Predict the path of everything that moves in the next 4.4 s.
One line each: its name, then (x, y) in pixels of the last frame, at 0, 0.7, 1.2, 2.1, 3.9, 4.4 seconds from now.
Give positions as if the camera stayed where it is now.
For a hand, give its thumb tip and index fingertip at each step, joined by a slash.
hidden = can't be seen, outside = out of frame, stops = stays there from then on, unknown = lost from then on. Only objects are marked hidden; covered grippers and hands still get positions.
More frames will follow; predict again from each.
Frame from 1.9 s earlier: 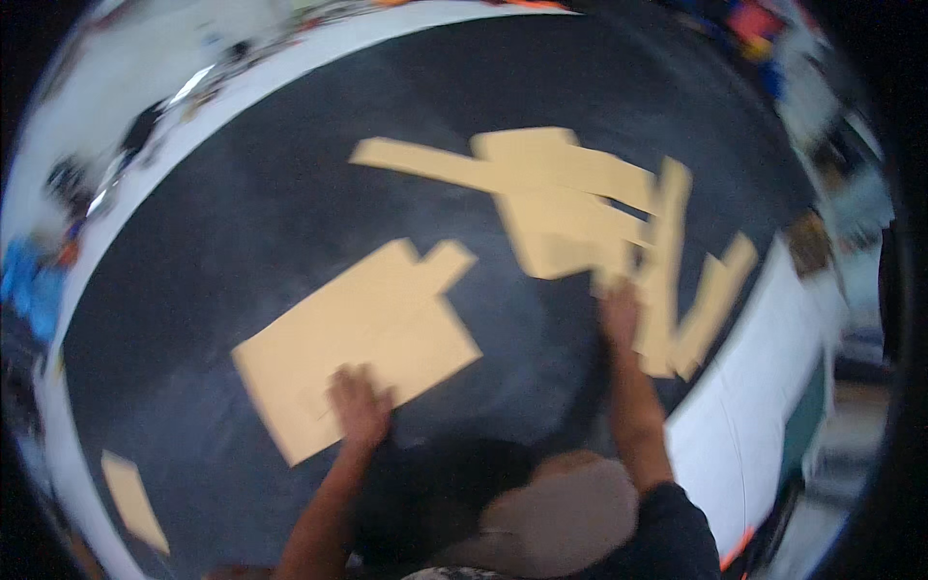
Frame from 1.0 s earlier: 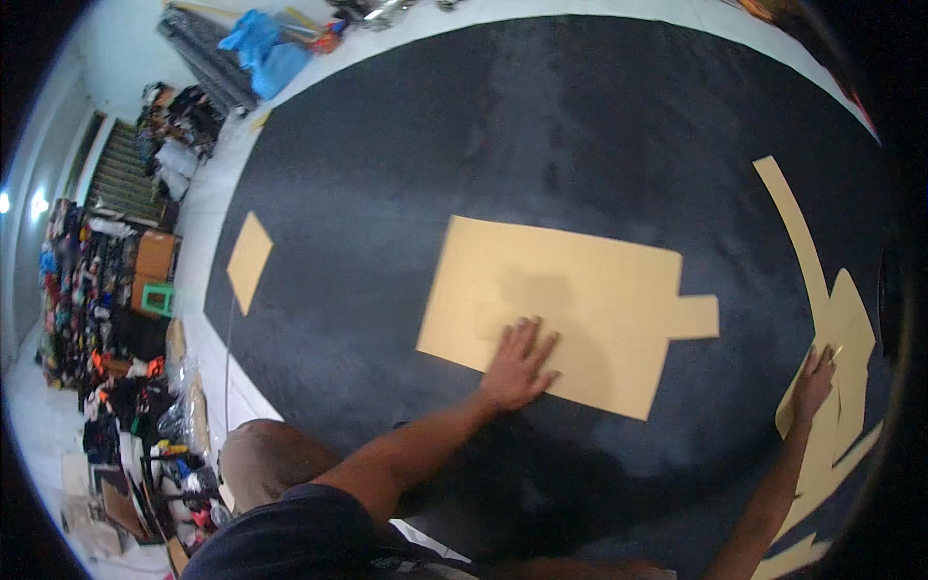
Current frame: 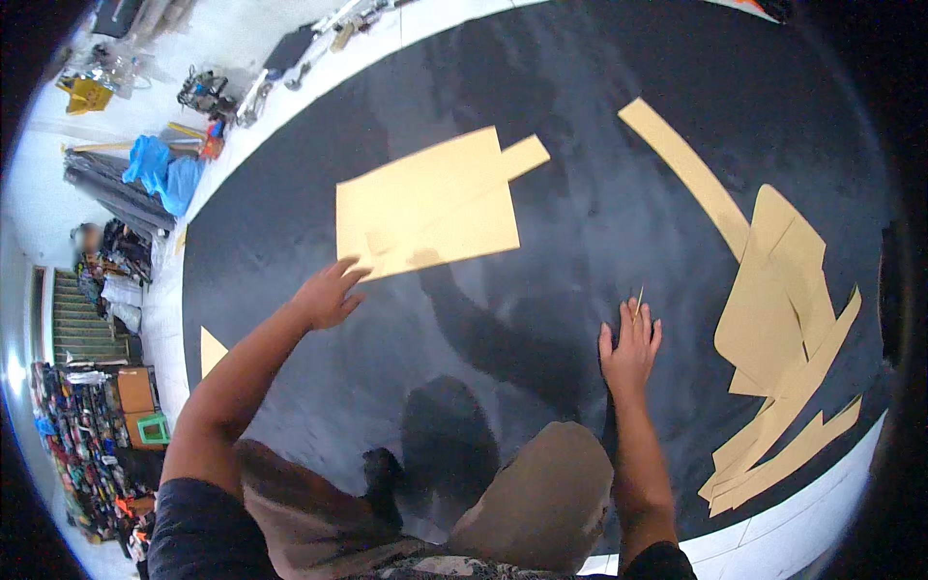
large tan rectangular paper template: (425, 203) (431, 215) (437, 227) (423, 218) (413, 250) (424, 248)
long tan paper strip template: (457, 196) (459, 203) (454, 214) (449, 206) (443, 179) (420, 177)
thin yellow marking pencil: (639, 299) (648, 275) (554, 197) (512, 147) (487, 136) (529, 127)
left hand: (358, 300)/(362, 272) (350, 278)/(340, 266) (356, 241)/(341, 233) (346, 249)/(339, 241) (398, 285)/(382, 253) (387, 233)/(365, 196)
right hand: (606, 327)/(625, 303) (622, 322)/(634, 287) (552, 248)/(554, 216) (505, 186)/(512, 155) (479, 173)/(492, 146) (517, 159)/(523, 141)

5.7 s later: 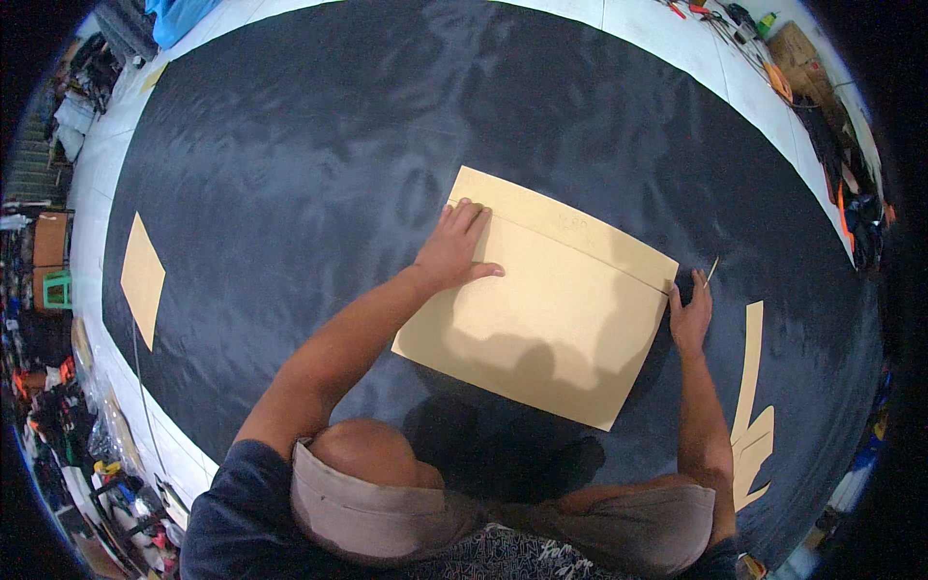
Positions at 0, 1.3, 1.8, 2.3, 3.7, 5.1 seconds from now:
large tan rectangular paper template: (531, 313) (547, 275) (545, 276) hidden (544, 276) (540, 276)
long tan paper strip template: (570, 228) (682, 221) stops
thin yellow marking pencil: (710, 273) (676, 343) (671, 344) hidden (681, 344) hidden
left hand: (500, 271)/(487, 210) (470, 330)/(482, 295) (467, 334)/(480, 298) unknown
right hand: (670, 287)/(693, 268) (631, 367)/(660, 342) (625, 376)/(657, 346) unknown

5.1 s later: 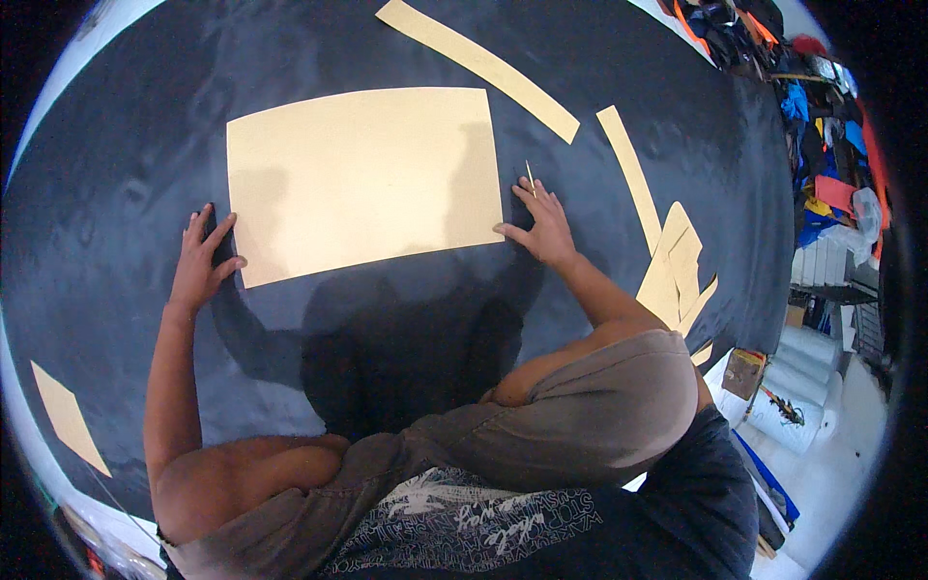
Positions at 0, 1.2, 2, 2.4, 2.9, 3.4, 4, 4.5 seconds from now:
thin yellow marking pencil: hidden (538, 177) (533, 176) (541, 181) (573, 94) (281, 76) (254, 107) (334, 93)
left hand: (240, 264)/(231, 214) (256, 264)/(245, 212) (260, 254)/(275, 198) (282, 241)/(287, 172) (280, 243)/(289, 171) (293, 235)/(301, 173) stops

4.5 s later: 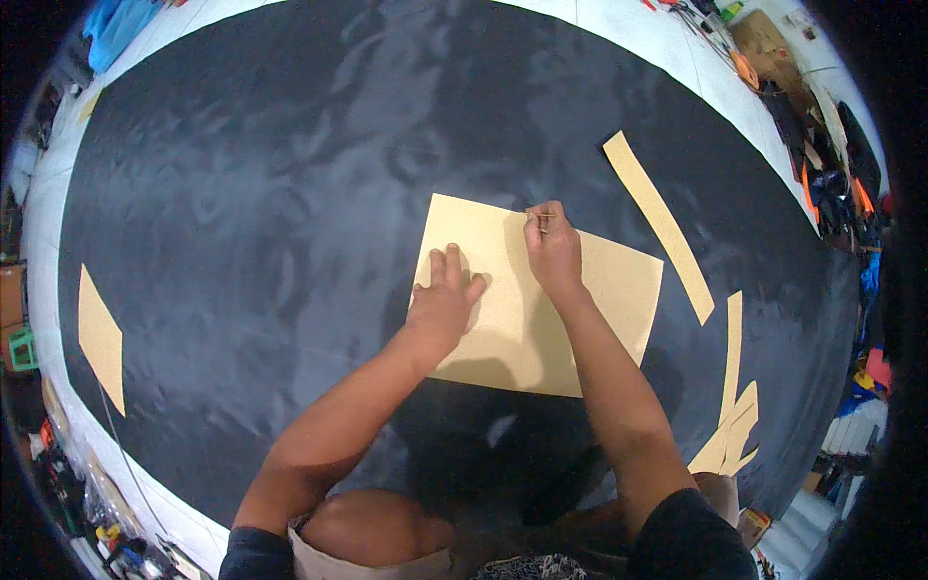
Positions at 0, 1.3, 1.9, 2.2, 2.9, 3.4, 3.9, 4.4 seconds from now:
thin yellow marking pencil: (542, 215) (648, 254) (669, 262) (668, 264) (663, 265) (662, 282) (648, 335) (639, 365)
left hand: (450, 330)/(481, 273) (438, 336)/(482, 271) (437, 334)/(484, 271) (455, 344)/(503, 285) (487, 340)/(533, 285) (499, 325)/(567, 305) (519, 328)/(570, 308) (554, 358)/(596, 331)
right hand: (526, 215)/(530, 210) (640, 251)/(643, 253) (663, 258)/(665, 261) (664, 259)/(666, 263) (658, 262)/(664, 265) (657, 282)/(662, 281) (644, 333)/(648, 332) (636, 364)/(640, 359)

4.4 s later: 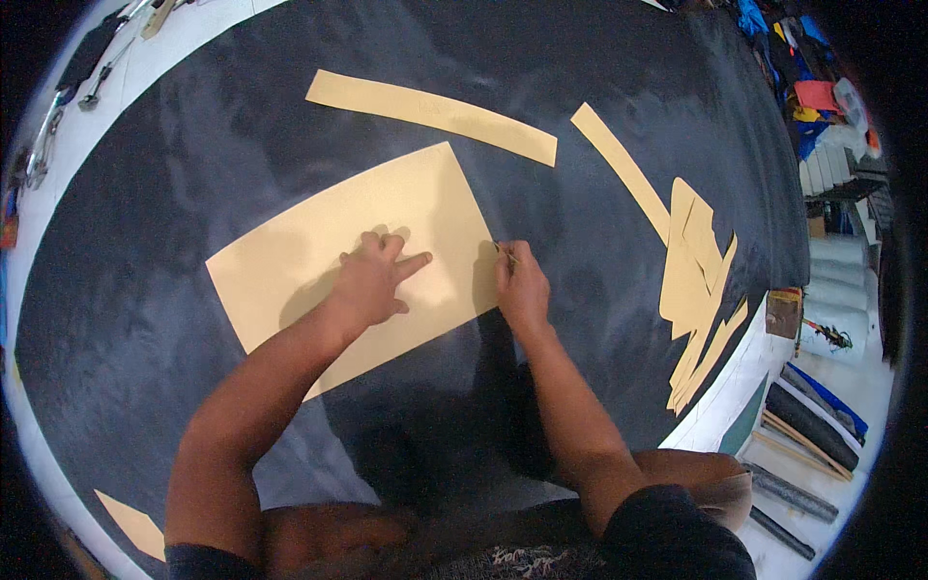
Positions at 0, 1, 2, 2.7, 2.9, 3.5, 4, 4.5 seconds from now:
large tan rectangular paper template: (360, 268) (360, 268) (362, 265) (195, 345) (165, 373) (163, 383) stops
long tan paper strip template: (436, 110) (436, 110) (436, 110) (436, 110) (436, 110) (412, 103) (324, 146) (314, 181)
thin yellow marking pencil: (508, 254) (529, 300) (498, 138) (482, 39) (485, 77) hidden hidden hidden
left hand: (404, 310)/(428, 257) (399, 308)/(430, 252) (409, 307)/(432, 254) (236, 358)/(209, 331) (193, 379)/(168, 357) (259, 309)/(238, 283) (310, 243)/(267, 231) (285, 211)/(240, 218)
right hand: (502, 255)/(505, 247) (523, 303)/(528, 296) (496, 140)/(491, 133) (495, 58)/(490, 40) (493, 104)/(492, 82) (444, 125)/(464, 98) (372, 162)/(360, 150) (411, 179)/(396, 159)

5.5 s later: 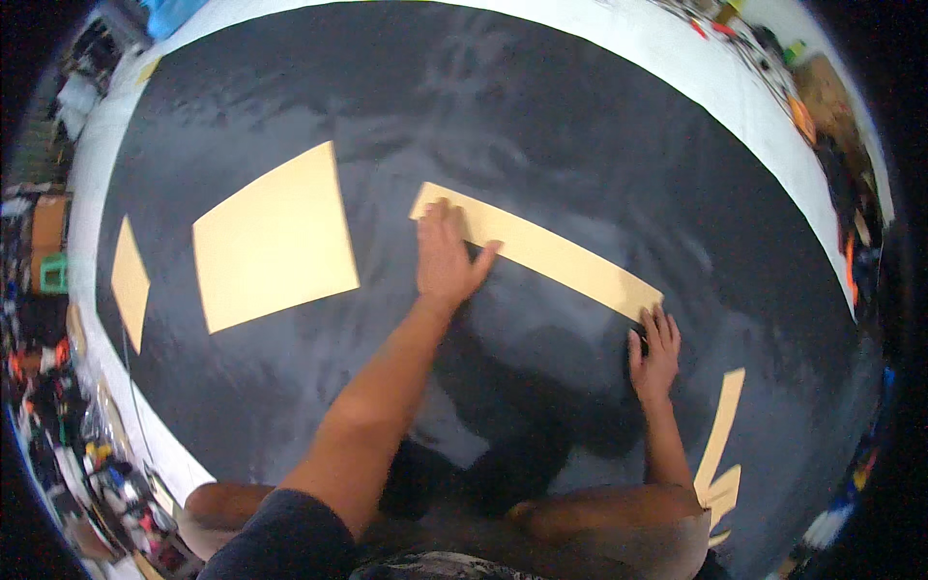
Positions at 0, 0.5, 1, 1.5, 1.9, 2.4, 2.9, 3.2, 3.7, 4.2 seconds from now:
thin yellow marking pencil: hidden (675, 310) (674, 303) (675, 306) (618, 256) (516, 183) (442, 178) (437, 179) (500, 207) (546, 227)
left hand: (496, 245)/(452, 207) (492, 248)/(445, 204) (488, 245)/(441, 202) (493, 247)/(440, 196) (502, 251)/(442, 199) (511, 251)/(442, 194) (504, 237)/(446, 184) (504, 238)/(446, 181) (507, 250)/(443, 195) (505, 250)/(438, 194)
right hand: (636, 335)/(648, 312) (649, 310)/(674, 297) (646, 305)/(673, 291) (648, 307)/(676, 293) (660, 307)/(682, 294) (531, 184)/(523, 182) (440, 178)/(439, 176) (437, 179)/(438, 177) (501, 212)/(500, 206) (538, 228)/(540, 219)

